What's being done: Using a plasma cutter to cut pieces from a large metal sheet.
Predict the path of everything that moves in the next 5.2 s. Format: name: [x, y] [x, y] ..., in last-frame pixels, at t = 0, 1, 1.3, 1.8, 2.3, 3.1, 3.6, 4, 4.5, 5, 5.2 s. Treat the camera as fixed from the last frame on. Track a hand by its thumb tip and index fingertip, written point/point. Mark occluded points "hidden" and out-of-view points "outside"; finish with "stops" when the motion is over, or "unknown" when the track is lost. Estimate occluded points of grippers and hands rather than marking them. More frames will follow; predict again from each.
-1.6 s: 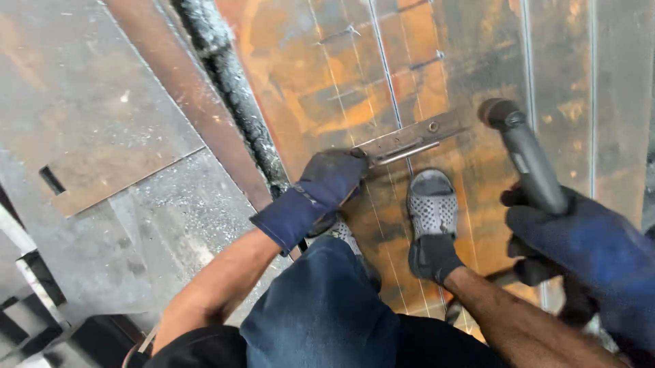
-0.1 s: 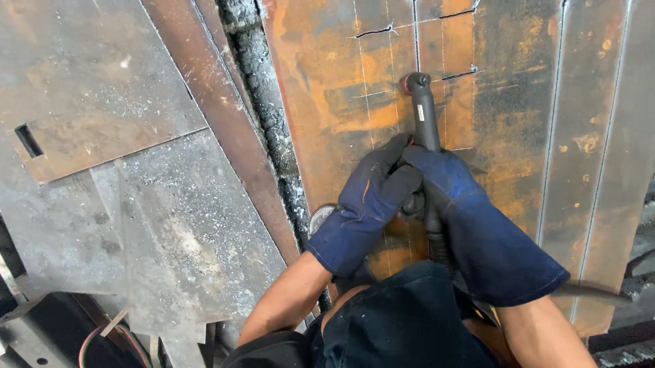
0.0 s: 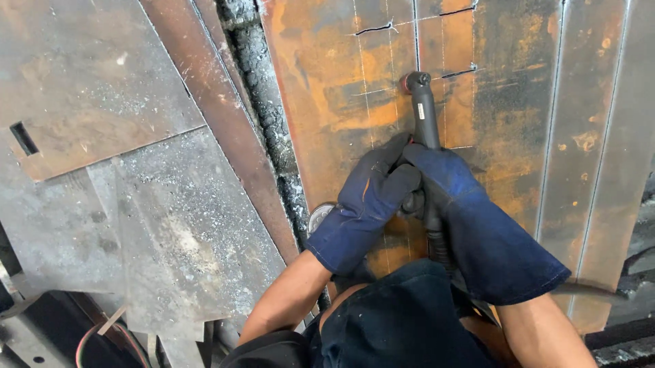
plasma cutter torch: [426, 123] [423, 121] [426, 118] [430, 118] [474, 143] [452, 112] [430, 126] [440, 122] [426, 125] [435, 126] [436, 125]
metal straightedge guide with handle: hidden hidden hidden hidden [420, 172] [423, 156] [419, 164] [429, 160] stops
left hand: [414, 169]/[415, 137] [409, 164]/[413, 138] [413, 165]/[414, 136] [417, 167]/[416, 136] [432, 208]/[437, 166] [415, 188]/[425, 180] [410, 183]/[410, 193] [399, 195]/[420, 181] [401, 185]/[419, 180] [411, 185]/[418, 185] [418, 184]/[423, 186]
right hand: [410, 148]/[406, 167] [410, 145]/[401, 161] [413, 144]/[404, 164] [418, 151]/[411, 177] [465, 207]/[450, 181] [443, 151]/[425, 166] [412, 157]/[413, 173] [423, 146]/[415, 164] [409, 153]/[411, 167] [424, 172]/[424, 167] [421, 168]/[422, 167]

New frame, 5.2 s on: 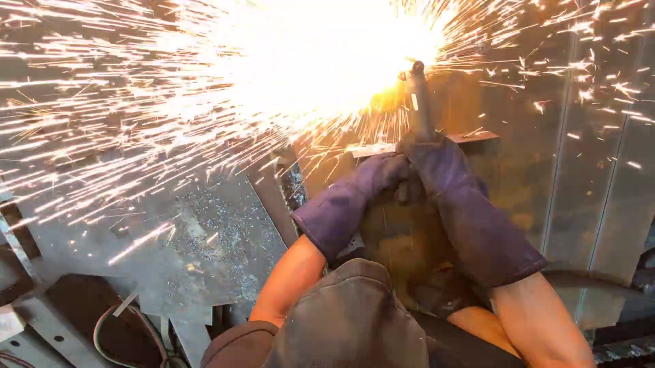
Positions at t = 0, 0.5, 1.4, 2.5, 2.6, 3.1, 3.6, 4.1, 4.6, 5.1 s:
plasma cutter torch: [422, 108] [416, 103] [414, 103] [409, 102] [409, 103] [407, 102] [404, 103] stops
right hand: [407, 153]/[409, 152] [400, 131]/[395, 144] [398, 130]/[396, 142] [392, 134]/[391, 144] [392, 135]/[391, 144] [393, 136]/[391, 144] [391, 133]/[388, 144] [391, 134]/[390, 145] [390, 135]/[391, 145] [388, 135]/[396, 148]

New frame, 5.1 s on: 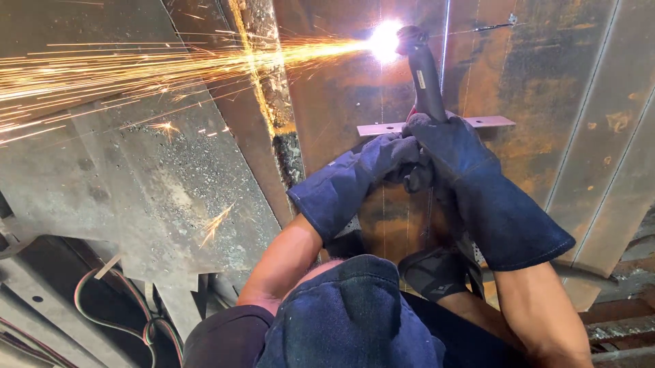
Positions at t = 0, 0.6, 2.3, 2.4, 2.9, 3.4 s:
plasma cutter torch: [427, 86] [425, 86] [589, 189] [587, 196] [596, 162] [592, 159]
metal straightedge guide with handle: [434, 129] [436, 129] [467, 141] [468, 133] [442, 130] [404, 119]
left hand: [421, 149]/[425, 163] [419, 147]/[424, 161] [437, 141]/[440, 134] [444, 124]/[436, 122] [419, 190]/[409, 207] [416, 131]/[427, 135]
right hand: [412, 121]/[416, 133] [410, 120]/[416, 129] [602, 232]/[601, 230] [565, 235]/[568, 234] [556, 197]/[540, 187] [559, 194]/[543, 179]

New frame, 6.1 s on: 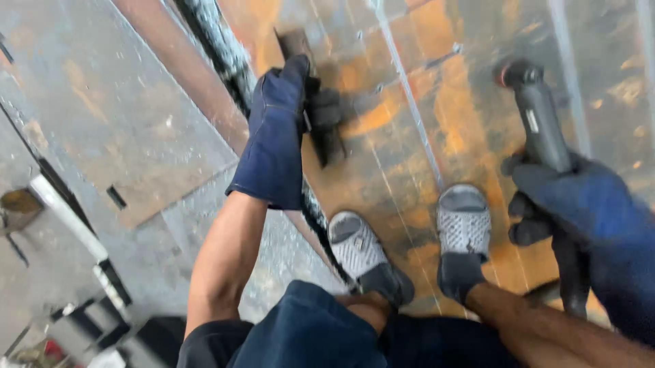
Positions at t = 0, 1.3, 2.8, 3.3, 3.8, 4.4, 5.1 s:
plasma cutter torch: [542, 128] [413, 165] [447, 114] [443, 107] [448, 108] [387, 95] [342, 74]
metal straightedge guide with handle: [311, 98] [219, 170] [323, 94] [329, 103] [331, 99] [324, 101] [324, 99]
left hand: [298, 53]/[310, 73] [228, 168]/[222, 174] [327, 101]/[298, 74] [326, 104]/[298, 78] [329, 102]/[298, 75] [319, 101]/[290, 78] [314, 103]/[289, 81]
right hand: [605, 186]/[593, 182] [412, 199]/[421, 203] [427, 160]/[425, 155] [427, 157]/[432, 149] [431, 159]/[439, 149] [372, 139]/[383, 142] [346, 105]/[352, 125]

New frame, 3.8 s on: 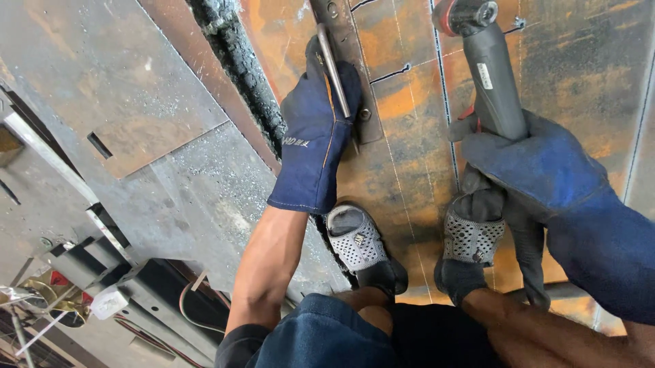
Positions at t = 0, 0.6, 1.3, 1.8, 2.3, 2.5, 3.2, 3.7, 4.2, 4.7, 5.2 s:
plasma cutter torch: [495, 87] [431, 69] [380, 40] [357, 55] [374, 51] [375, 52] [375, 58] [374, 59] [373, 62] [377, 64] [382, 67]
left hand: [348, 68]/[312, 30] [335, 65]/[301, 33] [328, 66]/[298, 37] [329, 63]/[296, 36] [333, 62]/[299, 32] [336, 63]/[299, 30] [335, 68]/[309, 33] [340, 63]/[308, 36] [337, 65]/[305, 26] [341, 56]/[311, 44] [336, 62]/[307, 38]
right hand: [469, 148]/[474, 133] [408, 125]/[416, 126] [384, 84]/[383, 105] [354, 111]/[383, 132] [369, 99]/[387, 97] [369, 99]/[389, 95] [368, 103]/[388, 103] [368, 105]/[387, 108] [367, 106]/[387, 118] [370, 110]/[388, 122] [372, 110]/[389, 114]

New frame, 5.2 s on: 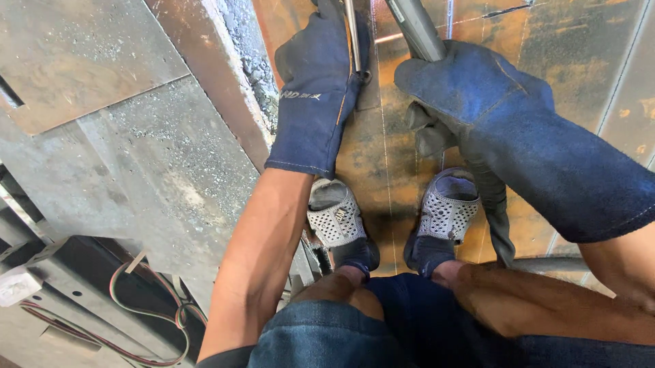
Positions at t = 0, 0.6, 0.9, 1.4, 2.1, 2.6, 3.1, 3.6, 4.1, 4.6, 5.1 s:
plasma cutter torch: [419, 31] [418, 35] [418, 37] [416, 40] [416, 42] [415, 45] [415, 50] [416, 54] [418, 57] [421, 61] [418, 63]
left hand: [346, 28]/outside [349, 32]/outside [341, 30]/[321, 2] [351, 24]/[332, 15] [351, 23]/[336, 10] [347, 23]/[338, 13] [357, 15]/[344, 4] [350, 13]/[336, 13] [356, 12]/[351, 11] [365, 12]/[356, 12] [361, 12]/[348, 12]
right hand: [404, 77]/[414, 85] [405, 79]/[412, 99] [405, 81]/[413, 96] [405, 85]/[412, 97] [404, 85]/[411, 93] [404, 90]/[413, 105] [406, 92]/[414, 106] [406, 97]/[419, 104] [408, 97]/[419, 115] [412, 103]/[421, 124] [409, 105]/[423, 119]

